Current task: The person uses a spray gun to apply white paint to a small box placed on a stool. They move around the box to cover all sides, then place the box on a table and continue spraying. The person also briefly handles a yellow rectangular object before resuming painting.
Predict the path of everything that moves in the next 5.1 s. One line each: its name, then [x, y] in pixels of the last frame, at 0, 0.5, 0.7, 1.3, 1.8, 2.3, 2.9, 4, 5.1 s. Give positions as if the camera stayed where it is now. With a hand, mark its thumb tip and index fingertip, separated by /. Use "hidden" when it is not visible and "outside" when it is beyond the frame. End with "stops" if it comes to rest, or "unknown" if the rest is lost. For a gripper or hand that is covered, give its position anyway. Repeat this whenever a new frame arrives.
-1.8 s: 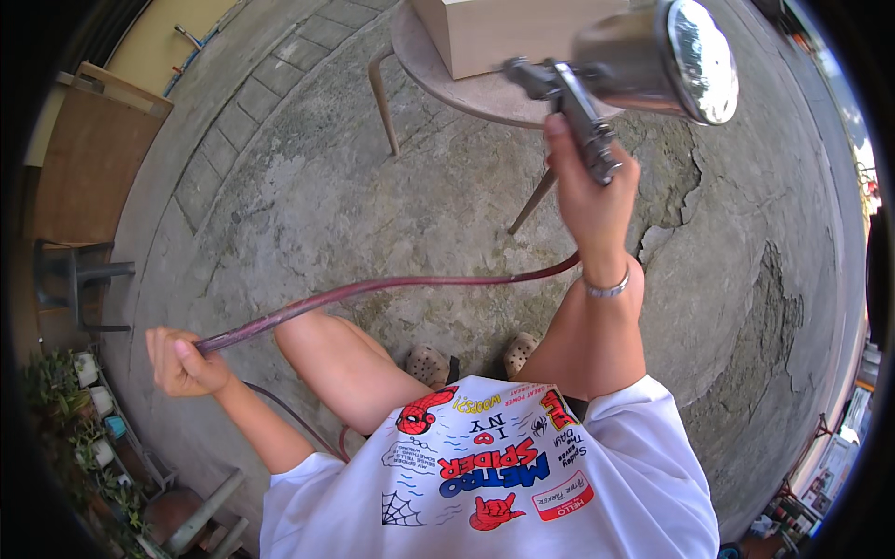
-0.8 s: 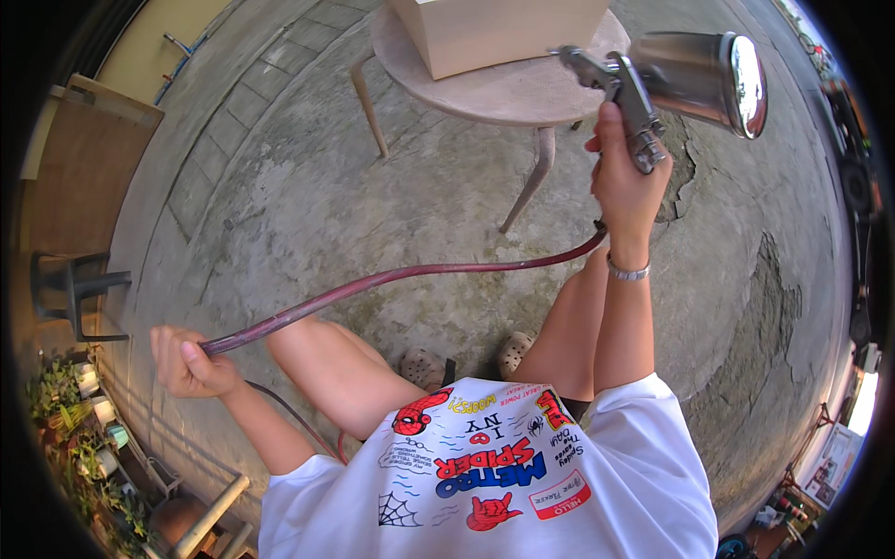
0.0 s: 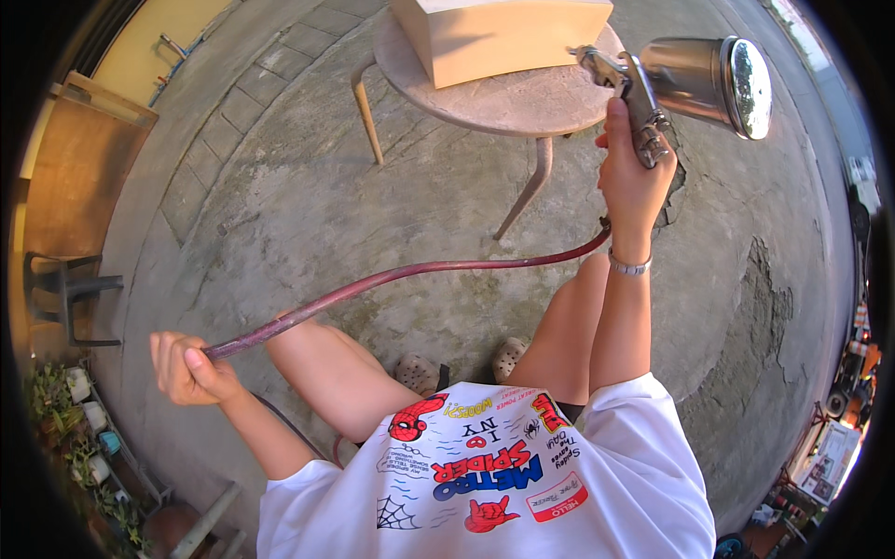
silver spray gun with paint cup: [663, 84] [723, 92] [651, 77] [520, 54] [696, 82] [529, 50] [686, 63] [550, 46] [746, 103]
red air hose: [406, 271] [432, 260] [393, 281] [344, 314] [370, 247] [345, 310] [411, 260] [351, 297] [437, 227]
left hand: [193, 342]/[203, 348] [216, 328]/[225, 334] [183, 340]/[198, 344] [155, 361]/[172, 364] [177, 346]/[190, 348] [158, 359]/[175, 362] [192, 338]/[204, 343] [160, 362]/[179, 364] [223, 320]/[230, 323]
right hand: [609, 102]/[605, 123] [683, 94]/[665, 110] [600, 105]/[591, 119] [445, 139]/[472, 150] [619, 82]/[608, 99] [461, 130]/[477, 126] [637, 74]/[627, 94] [478, 107]/[488, 110] [699, 86]/[677, 104]

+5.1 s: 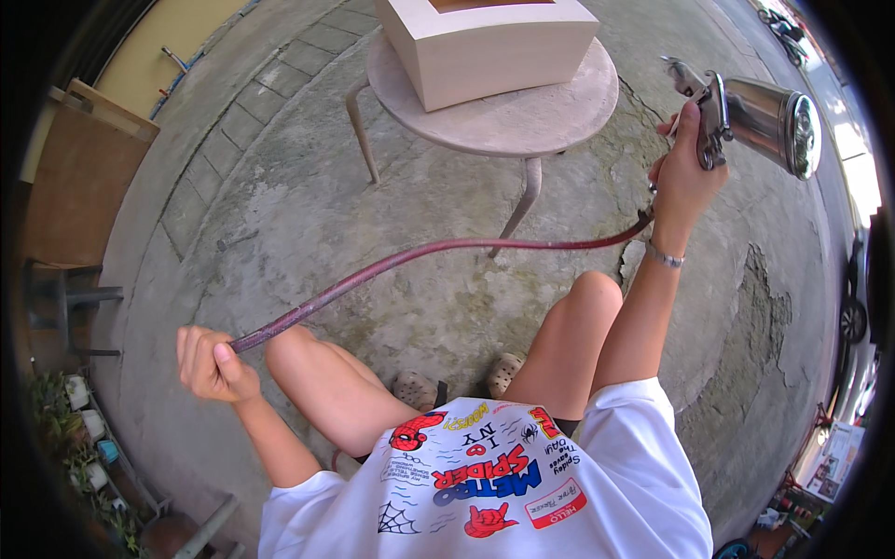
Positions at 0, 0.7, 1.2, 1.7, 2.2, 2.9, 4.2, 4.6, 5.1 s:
silver spray gun with paint cup: [733, 112] [558, 138] [736, 179] [821, 155] hidden hidden hidden hidden hidden
red air hose: [427, 249] [378, 321] [422, 240] [230, 359] outside hidden outside outside outside
left hand: [222, 338]/[228, 341] [219, 310]/[228, 331] [276, 89]/[286, 97] [497, 391]/[455, 397] unknown
right hand: [684, 99]/[663, 118] [499, 202]/[518, 204] [698, 176]/[686, 180] [647, 256]/[629, 246] unknown

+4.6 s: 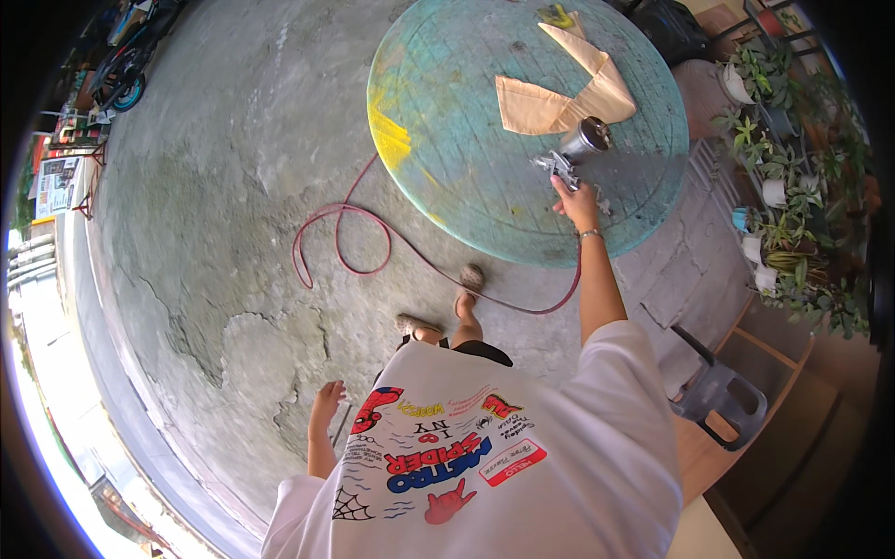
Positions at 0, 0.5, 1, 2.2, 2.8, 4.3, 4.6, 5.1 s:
silver spray gun with paint cup: [572, 151] [580, 189] [579, 190] [578, 194] [578, 194] [578, 194] hidden hidden
red air hose: [390, 229] [376, 235] [381, 242] [360, 215] stops
left hand: [338, 381]/[341, 383] [362, 386]/[365, 388] [373, 414]/[378, 413] [460, 431]/[459, 432] [453, 425]/[455, 422] [490, 504]/[494, 497] [507, 519]/[512, 513] [465, 548]/[470, 543]
right hand: [550, 176]/[555, 187] [564, 211]/[572, 216] [560, 215]/[571, 213] [576, 311]/[579, 323] [566, 279]/[568, 287] [463, 413]/[473, 409] [374, 479]/[381, 474] [355, 494]/[364, 489]

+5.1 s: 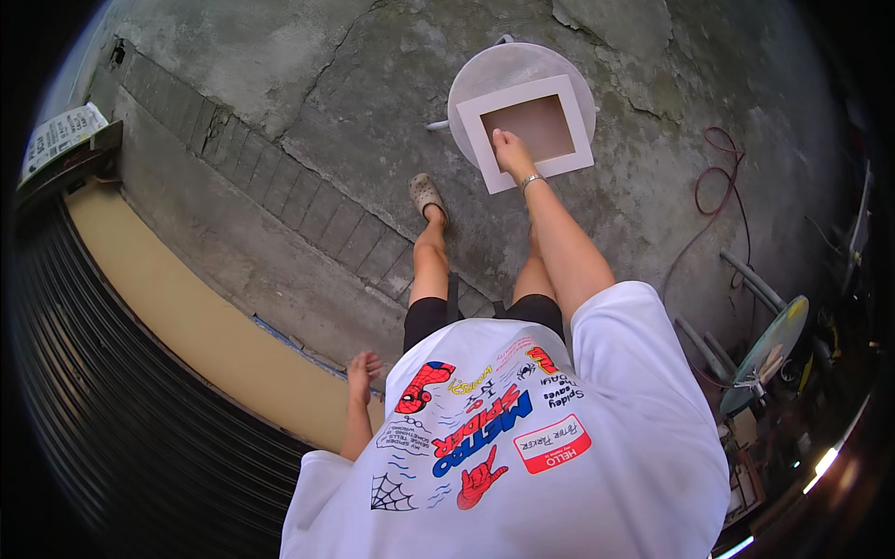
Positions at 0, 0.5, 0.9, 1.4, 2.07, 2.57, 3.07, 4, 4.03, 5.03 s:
white box with yellow-edged base: [527, 133] [528, 133] [502, 223] [823, 313] [846, 241] [577, 208] [503, 208] [509, 157] [509, 154] [530, 133]
left hand: [363, 352]/[372, 352] [324, 273]/[333, 273] [411, 133]/[459, 139] [599, 4]/[697, 37] [599, 10]/[714, 38] [386, 85]/[466, 72] [345, 146]/[424, 142] [410, 113]/[454, 133] [412, 110]/[454, 130] [299, 286]/[300, 295]
right hand: [493, 128]/[492, 143] [533, 110]/[524, 137] [843, 160]/[595, 189] unknown

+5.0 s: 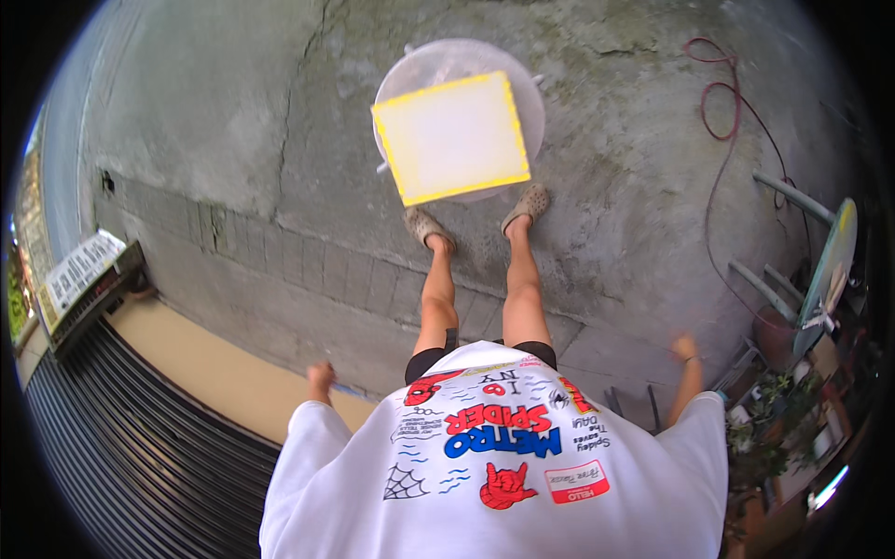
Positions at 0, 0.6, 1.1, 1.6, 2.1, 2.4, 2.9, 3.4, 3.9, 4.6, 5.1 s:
silver spray gun with paint cup: hidden [821, 317] [821, 317] [821, 317] [814, 308] [827, 313] hidden hidden [866, 352] [812, 176] [680, 3]
red air hose: [737, 112] [737, 112] [737, 112] [737, 112] [783, 189] [799, 209] [809, 296] [694, 319] [652, 369] [647, 366] [622, 347]
left hand: [325, 352]/[329, 359] [521, 187]/[499, 206] [596, 240]/[580, 242] [790, 233]/[777, 236] [638, 387]/[634, 393] [689, 353]/[683, 357] [803, 342]/[793, 337] [618, 363]/[610, 363] [582, 398]/[578, 397] [563, 367]/[563, 370] [522, 347]/[522, 347]
right hand: [672, 322]/[673, 326] [621, 339]/[612, 343] [759, 345]/[753, 340] [798, 310]/[795, 311] [802, 287]/[795, 284] [816, 291]/[808, 288] [856, 368]/[857, 350] unknown

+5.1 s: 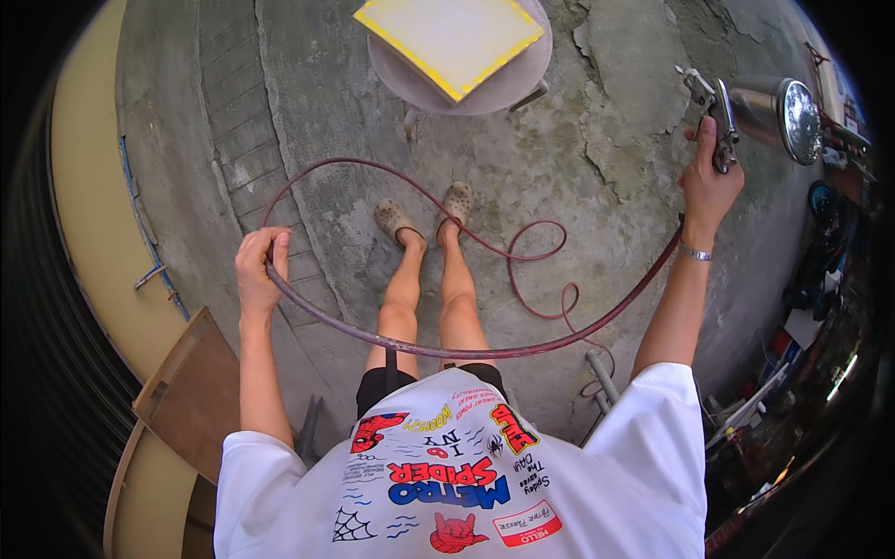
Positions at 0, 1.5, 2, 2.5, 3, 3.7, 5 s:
silver spray gun with paint cup: [738, 112] [603, 70] [520, 118] [556, 78] [649, 36] [517, 101] [546, 113]
red air hose: [378, 340] [377, 379] [363, 403] [367, 395] [386, 354] [365, 409] [345, 391]
left hand: [284, 231]/[283, 234] [277, 226]/[280, 229] [260, 229]/[267, 228] [263, 226]/[270, 224] [287, 222]/[286, 224] [260, 230]/[267, 228] [268, 229]/[271, 230]
right hand: [701, 119]/[686, 138] [578, 97]/[587, 115] [503, 172]/[521, 173] [537, 117]/[555, 133] [614, 51]/[626, 68] [506, 154]/[521, 161] [520, 152]/[528, 156]

